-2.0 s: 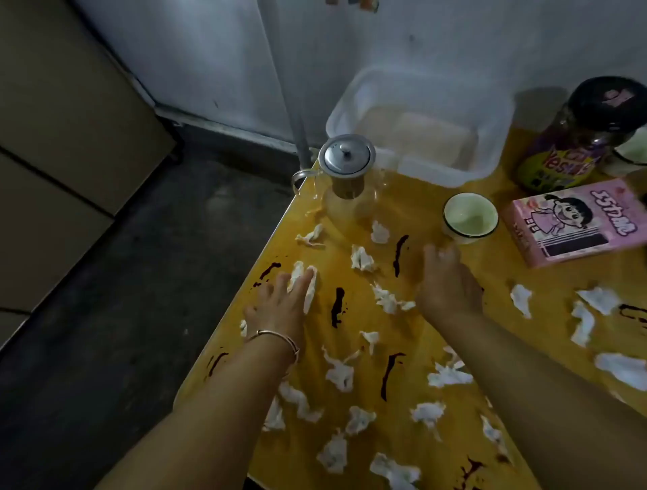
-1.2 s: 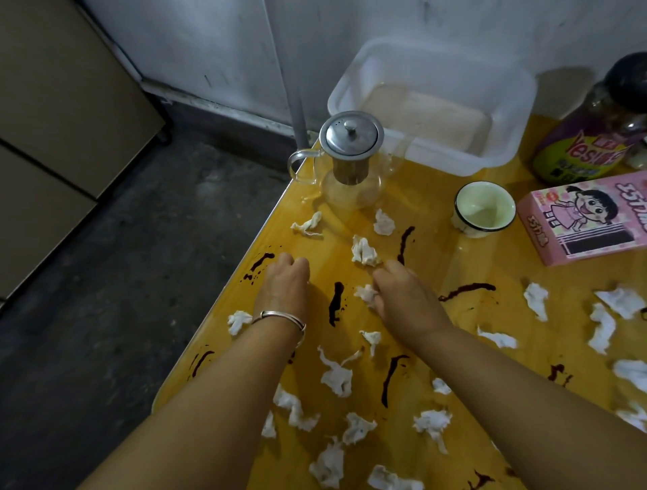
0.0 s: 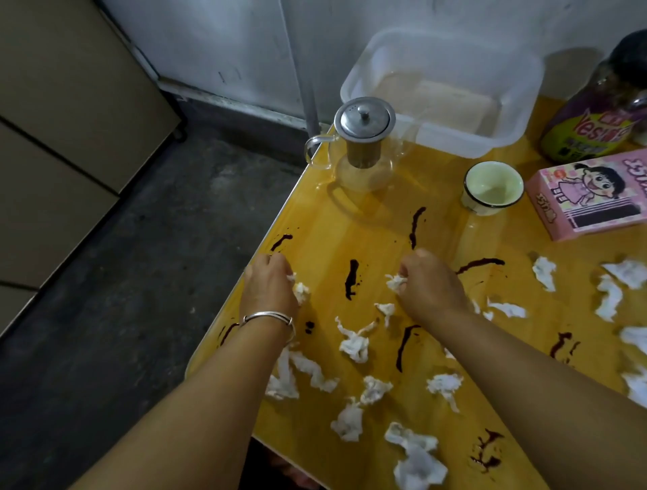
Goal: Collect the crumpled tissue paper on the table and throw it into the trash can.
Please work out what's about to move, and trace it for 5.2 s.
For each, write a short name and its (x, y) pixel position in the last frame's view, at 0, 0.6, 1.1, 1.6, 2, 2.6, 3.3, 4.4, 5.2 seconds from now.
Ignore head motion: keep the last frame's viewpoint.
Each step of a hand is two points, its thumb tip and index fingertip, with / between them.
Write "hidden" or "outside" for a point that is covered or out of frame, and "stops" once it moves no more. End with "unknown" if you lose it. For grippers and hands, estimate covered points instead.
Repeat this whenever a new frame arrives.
crumpled white tissue wad: (299, 291) (303, 292) hidden hidden hidden (234, 328) hidden (394, 398) (472, 352)
crumpled white tissue wad: (396, 284) (348, 333) (363, 316) (314, 284) (307, 286) (278, 369) (361, 354) (406, 454) (500, 366)
left hand: (282, 282)/(287, 267) (313, 287)/(278, 274) (253, 300)/(263, 279) (255, 309)/(243, 292) (240, 308)/(239, 296) (236, 330)/(224, 308) (249, 340)/(251, 326) (408, 403)/(404, 383) (459, 402)/(482, 318)
right hand: (411, 275)/(403, 273) (332, 338)/(357, 299) (366, 317)/(354, 316) (307, 287)/(303, 266) (309, 285)/(305, 280) (258, 383)/(291, 343) (342, 353)/(354, 357) outside/(410, 412) (510, 393)/(521, 326)

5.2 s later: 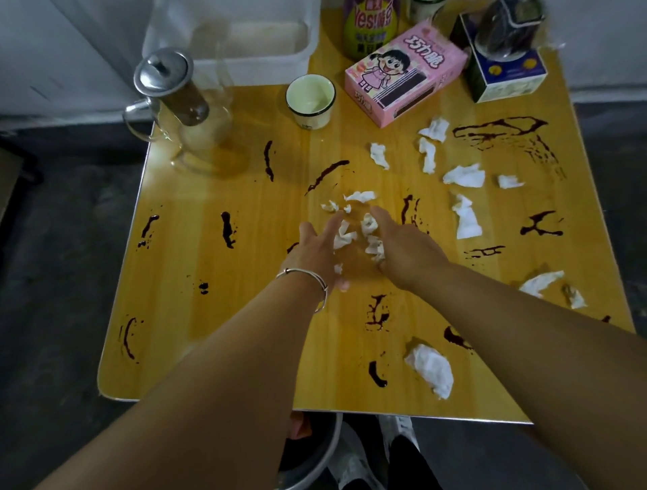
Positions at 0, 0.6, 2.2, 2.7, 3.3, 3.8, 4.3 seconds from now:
crumpled white tissue wad: (342, 238) (350, 237) (567, 333) (599, 423) (559, 399) (558, 413) (558, 413)
left hand: (348, 284)/(342, 209) (351, 251)/(341, 185) outside outside outside outside outside
right hand: (381, 257)/(371, 201) (362, 244)/(351, 196) outside outside outside outside outside

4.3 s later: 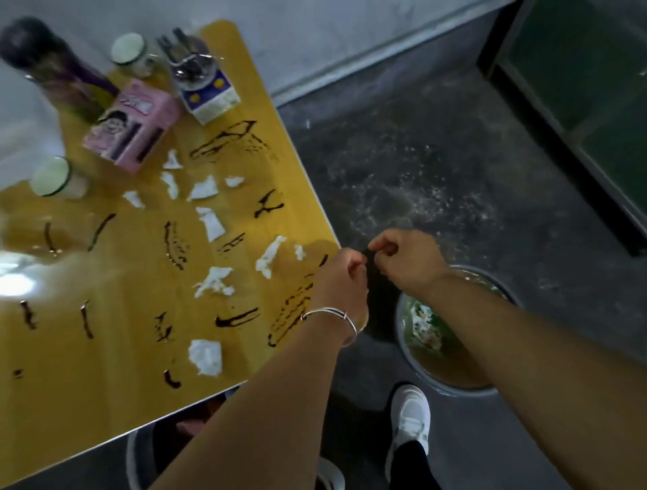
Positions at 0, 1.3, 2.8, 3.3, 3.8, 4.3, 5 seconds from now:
crumpled white tissue wad: (205, 357) (234, 282) (205, 191) (233, 206) (263, 208) (319, 226) (440, 328)
crumpled white tissue wad: (269, 257) (235, 243) (197, 198) (222, 183) (274, 225) (313, 244) (481, 326)
left hand: (359, 263)/(371, 261) (207, 295)/(208, 263) (174, 180)/(171, 162) (196, 192)/(195, 186) (227, 212)/(235, 193) (294, 222)/(294, 217) (458, 299)/(455, 296)
right hand: (382, 255)/(370, 248) (229, 241)/(227, 233) (192, 185)/(188, 185) (227, 169)/(211, 172) (277, 213)/(271, 216) (317, 231)/(313, 228) (491, 303)/(476, 289)

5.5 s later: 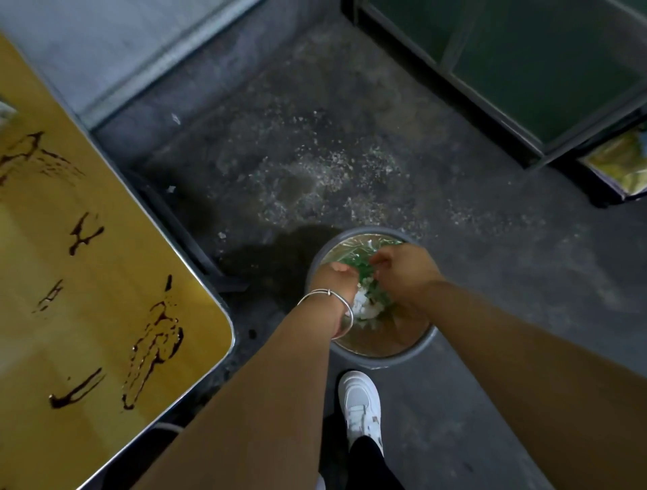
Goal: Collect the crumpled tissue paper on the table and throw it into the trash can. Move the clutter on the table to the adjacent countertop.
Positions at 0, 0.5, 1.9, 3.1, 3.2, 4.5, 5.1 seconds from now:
left hand: (352, 273)/(360, 272) (219, 231)/(227, 254) outside outside outside unknown
right hand: (383, 263)/(368, 255) (246, 230)/(242, 241) outside outside outside unknown

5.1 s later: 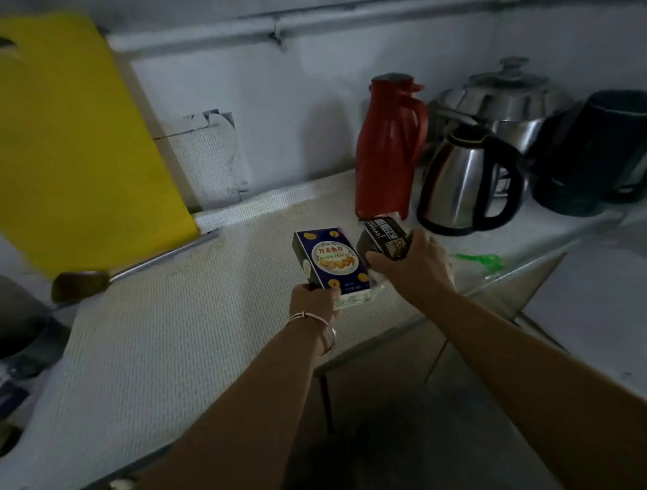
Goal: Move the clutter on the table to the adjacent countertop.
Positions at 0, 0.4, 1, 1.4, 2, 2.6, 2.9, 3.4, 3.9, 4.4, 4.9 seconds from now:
blue biscuit box: (333, 264) (326, 235) (320, 239) (318, 230) stops
dark bread in clear wrapper: (384, 240) (349, 210) (326, 220) (321, 225) stops
left hand: (340, 292)/(334, 287) (330, 253)/(318, 251) (306, 247)/(303, 251) (331, 231)/(329, 225) outside unknown
right hand: (368, 254)/(405, 237) (335, 215)/(363, 207) (317, 218)/(344, 212) (368, 214)/(381, 209) outside unknown

